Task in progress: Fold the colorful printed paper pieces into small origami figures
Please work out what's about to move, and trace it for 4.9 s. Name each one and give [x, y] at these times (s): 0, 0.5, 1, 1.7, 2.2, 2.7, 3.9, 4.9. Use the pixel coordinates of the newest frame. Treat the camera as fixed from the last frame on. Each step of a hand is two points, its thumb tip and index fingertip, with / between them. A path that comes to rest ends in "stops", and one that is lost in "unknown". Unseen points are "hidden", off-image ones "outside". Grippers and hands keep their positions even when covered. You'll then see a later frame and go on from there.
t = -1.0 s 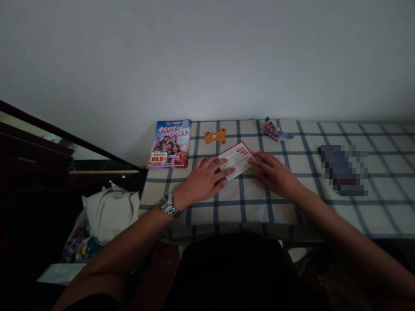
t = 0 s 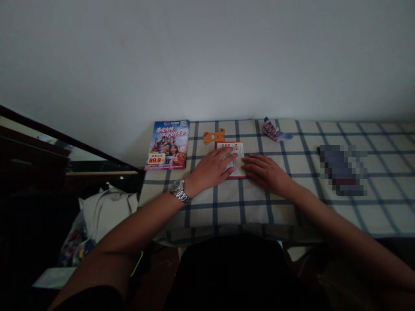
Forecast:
left hand: [233, 169]/[238, 156] [235, 169]/[239, 154] [236, 168]/[239, 153] [236, 169]/[239, 153] [236, 169]/[240, 154] [236, 169]/[240, 154] [233, 178]/[233, 167] [230, 165]/[231, 160]
right hand: [250, 175]/[240, 170] [246, 155]/[245, 156] [245, 165]/[243, 160] [247, 159]/[245, 157] [244, 140]/[243, 141] [244, 146]/[241, 144] [242, 160]/[240, 157] [244, 164]/[242, 163]

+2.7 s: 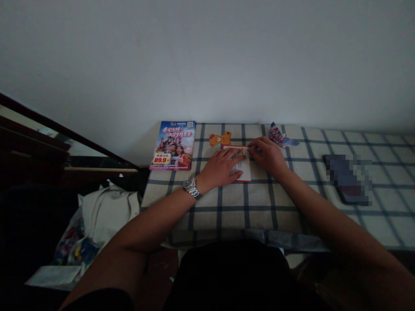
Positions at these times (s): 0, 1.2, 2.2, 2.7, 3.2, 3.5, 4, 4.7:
left hand: [241, 172]/[246, 158] [238, 182]/[239, 171] [236, 169]/[237, 163] [235, 161]/[236, 150] [235, 162]/[235, 152] [234, 162]/[233, 156] [235, 159]/[233, 154] [243, 163]/[240, 163]
right hand: [250, 150]/[248, 148] [248, 164]/[246, 161] [251, 168]/[248, 168] [248, 160]/[248, 158] [246, 161]/[245, 155] [247, 161]/[245, 154] [250, 157]/[249, 157] [250, 161]/[248, 160]

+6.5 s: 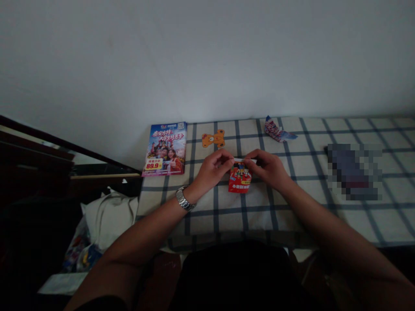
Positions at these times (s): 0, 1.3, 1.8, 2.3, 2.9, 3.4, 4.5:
right hand: [245, 162]/[245, 163] [249, 158]/[246, 161] [248, 158]/[245, 159] [247, 158]/[246, 163] [247, 161]/[243, 163] [245, 164]/[245, 170] [242, 170]/[242, 177]

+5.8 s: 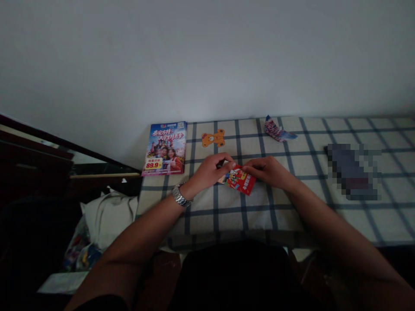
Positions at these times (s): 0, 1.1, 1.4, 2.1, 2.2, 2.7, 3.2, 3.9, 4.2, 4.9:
red and white printed paper: [238, 178] [236, 174] [237, 172] [237, 176] [240, 179] [240, 180] [237, 176] [241, 170] [241, 163] [240, 153]
left hand: [237, 163]/[233, 168] [233, 159]/[230, 163] [234, 159]/[232, 163] [234, 161]/[234, 165] [236, 164]/[236, 168] [238, 168]/[238, 171] [234, 163]/[234, 165] [233, 174]/[242, 168] [233, 174]/[241, 164] [235, 178]/[239, 164]
right hand: [243, 170]/[244, 177] [246, 166]/[245, 174] [247, 163]/[246, 170] [244, 166]/[244, 171] [242, 168]/[242, 172] [241, 169]/[241, 174] [243, 168]/[240, 170] [247, 160]/[245, 161] [248, 159]/[244, 157] [245, 162]/[240, 154]

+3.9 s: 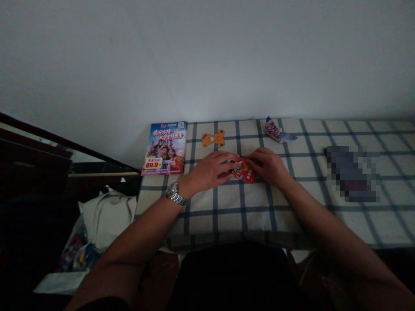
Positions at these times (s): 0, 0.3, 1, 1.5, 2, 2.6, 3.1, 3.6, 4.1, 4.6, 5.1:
red and white printed paper: [241, 170] [241, 164] [240, 154] [239, 154] [239, 154] [241, 156] [240, 157] [238, 158] [239, 158] [238, 158] [235, 156]
left hand: [233, 174]/[242, 168] [233, 174]/[240, 165] [234, 179]/[239, 165] [236, 184]/[242, 171] [236, 180]/[244, 170] [236, 182]/[241, 170] [233, 176]/[238, 163] [230, 168]/[237, 160] [239, 176]/[241, 165] [237, 172]/[237, 165] [232, 165]/[239, 154]
right hand: [246, 161]/[244, 162] [248, 159]/[244, 158] [245, 163]/[240, 155] [245, 162]/[241, 154] [245, 163]/[240, 154] [247, 163]/[239, 156] [247, 165]/[239, 157] [246, 167]/[239, 158] [246, 167]/[238, 157] [247, 164]/[240, 155] [247, 164]/[247, 161]

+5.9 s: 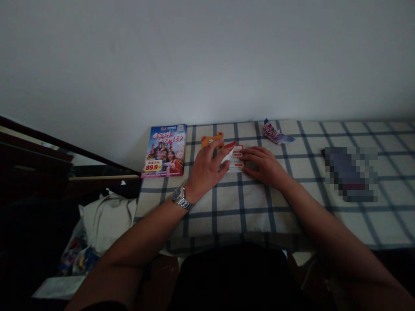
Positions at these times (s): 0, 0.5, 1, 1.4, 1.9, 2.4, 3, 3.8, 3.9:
left hand: [228, 162]/[231, 151] [221, 165]/[230, 159] [232, 171]/[232, 161] [231, 170]/[232, 160] [237, 180]/[240, 175] [238, 182]/[239, 177] stops
right hand: [243, 169]/[239, 160] [245, 167]/[241, 160] [245, 170]/[241, 160] [247, 170]/[244, 165] [247, 162]/[247, 161] [245, 161]/[245, 158] stops

